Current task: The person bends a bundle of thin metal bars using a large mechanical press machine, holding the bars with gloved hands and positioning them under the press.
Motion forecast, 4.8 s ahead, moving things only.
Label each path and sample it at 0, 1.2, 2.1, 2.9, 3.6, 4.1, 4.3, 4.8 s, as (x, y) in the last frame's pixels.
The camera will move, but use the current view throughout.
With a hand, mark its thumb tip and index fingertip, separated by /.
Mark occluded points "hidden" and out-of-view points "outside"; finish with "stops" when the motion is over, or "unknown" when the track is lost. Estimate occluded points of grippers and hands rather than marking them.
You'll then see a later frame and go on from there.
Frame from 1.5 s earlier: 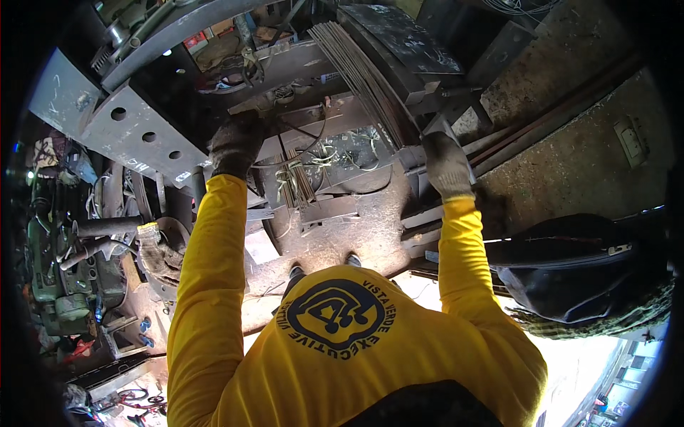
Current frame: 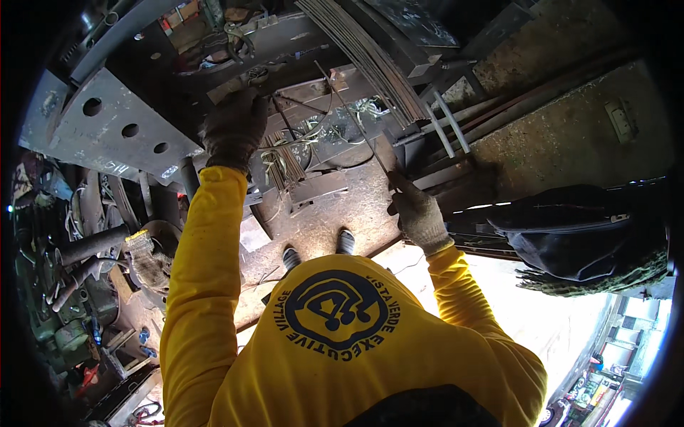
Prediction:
thin metal rod: (371, 147) (366, 144) (367, 146) (368, 145) (368, 145) (366, 148) (363, 149) (322, 143)
right hand: (399, 197)/(391, 175) (388, 182)/(380, 160) (381, 169)/(375, 158) (383, 166)/(375, 157) (385, 166)/(375, 158) (392, 156)/(372, 152) (384, 155)/(359, 157) (315, 155)/(299, 147)

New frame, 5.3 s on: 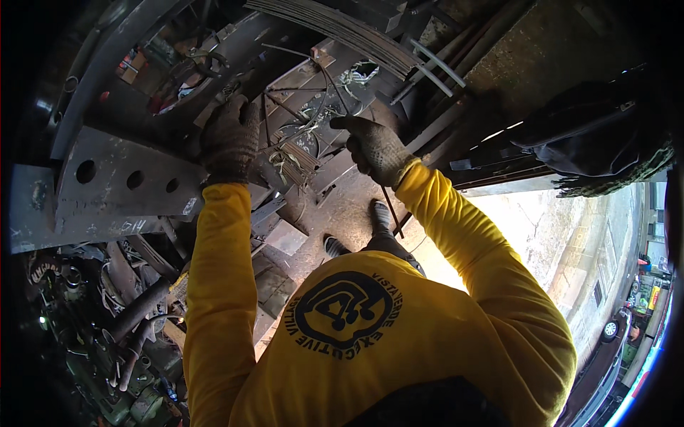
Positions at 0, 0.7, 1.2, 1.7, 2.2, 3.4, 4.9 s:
thin metal rod: (346, 111) (334, 101) (333, 91) (329, 83) (324, 77) (321, 73) (370, 135)
left hand: (254, 106)/(243, 99) (253, 110)/(242, 99) (257, 108)/(247, 99) (252, 106)/(244, 99) (251, 108)/(244, 102) (251, 106)/(245, 101) (347, 150)/(357, 127)
right hand: (348, 129)/(333, 126) (323, 129)/(307, 126) (336, 106)/(322, 115) (319, 108)/(315, 109) (322, 102)/(312, 100) (323, 101)/(311, 102) (377, 157)/(392, 117)

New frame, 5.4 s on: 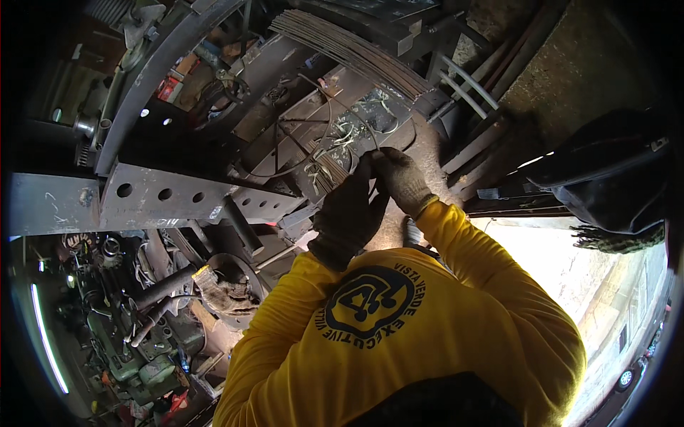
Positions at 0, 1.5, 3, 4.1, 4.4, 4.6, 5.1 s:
thin metal rod: (376, 147) (362, 139) (350, 116) (350, 121) (339, 129) stops
left hand: (385, 187)/(369, 157) (360, 184)/(351, 157) (357, 190)/(355, 151) (353, 187)/(351, 155) (313, 187)/(319, 163) (331, 182)/(335, 154) (325, 176)/(324, 154)
right hand: (376, 153)/(367, 162) (360, 145)/(350, 150) (352, 114)/(347, 122) (360, 95)/(319, 116) (353, 104)/(323, 118) (352, 96)/(320, 116) (358, 99)/(323, 117)

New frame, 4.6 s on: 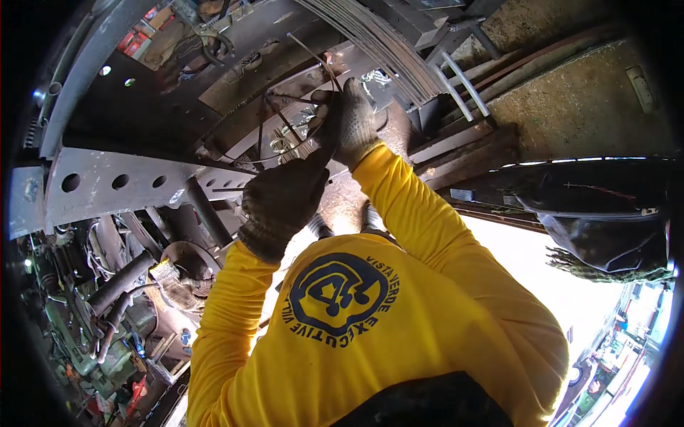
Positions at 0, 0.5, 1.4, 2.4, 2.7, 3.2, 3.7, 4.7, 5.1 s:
thin metal rod: (340, 113) (337, 114) (333, 115) (330, 106) (330, 102) (329, 103) (338, 106) (193, 113) (192, 256)
left hand: (323, 175)/(333, 144) (317, 168)/(321, 142) (312, 144)/(318, 122) (305, 141)/(319, 122) (310, 137)/(320, 107) (307, 139)/(324, 109) (313, 132)/(323, 104) (154, 197)/(197, 161) (223, 298)/(214, 282)
right hand: (356, 78)/(315, 95) (361, 83)/(316, 95) (362, 82)/(317, 95) (338, 97)/(322, 99) (340, 90)/(318, 97) (336, 94)/(321, 97) (373, 86)/(337, 93) (387, 53)/(360, 44) (264, 133)/(235, 120)

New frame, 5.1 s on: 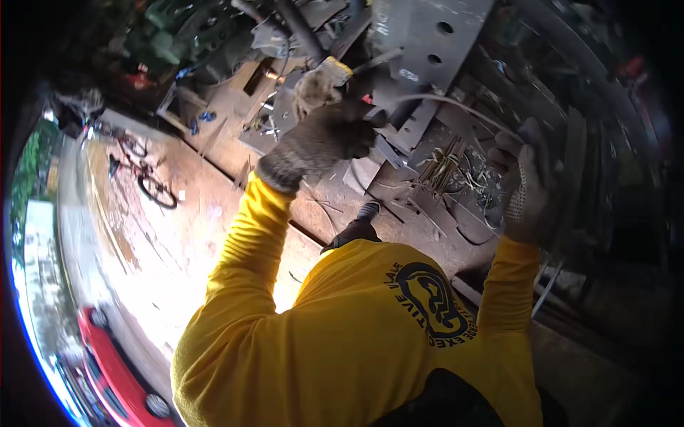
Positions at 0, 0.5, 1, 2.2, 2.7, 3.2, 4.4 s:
thin metal rod: (411, 97) (220, 187) (261, 138) (271, 134) hidden hidden hidden
left hand: (366, 130)/(376, 119) (237, 184)/(239, 179) (280, 135)/(278, 130) (291, 138)/(285, 137) (284, 130)/(279, 137) (299, 189)/(295, 192) (512, 128)/(509, 114)
right hand: (527, 145)/(521, 122) (467, 170)/(458, 162) (427, 225)/(428, 217) (435, 248)/(436, 248) (427, 247)/(429, 248) (411, 242)/(411, 245) (555, 247)/(557, 237)

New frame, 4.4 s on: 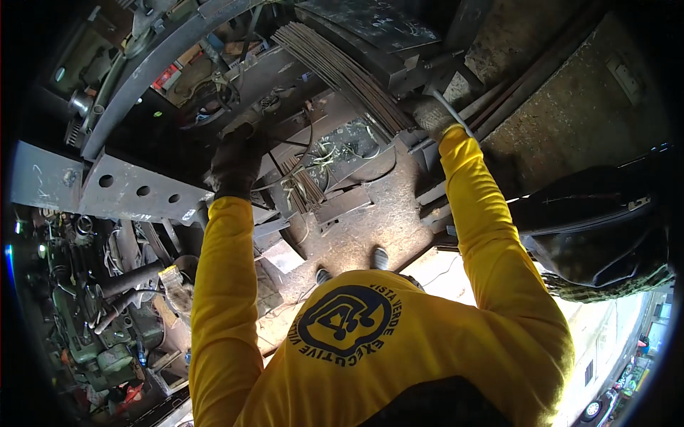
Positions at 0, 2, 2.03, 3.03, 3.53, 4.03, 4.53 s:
thin metal rod: hidden (357, 169) (358, 169) (359, 170) (357, 170) (356, 169) (325, 174)
left hand: (257, 133)/(247, 128) (245, 138)/(244, 139) (245, 138)/(244, 139) (245, 139)/(244, 139) (245, 139)/(243, 138) (245, 139)/(244, 140) (251, 138)/(245, 135)
right hand: (406, 106)/(398, 99) (372, 198)/(366, 178) (372, 198)/(366, 178) (373, 192)/(365, 178) (367, 181)/(362, 181) (362, 169)/(354, 173) (328, 180)/(322, 174)

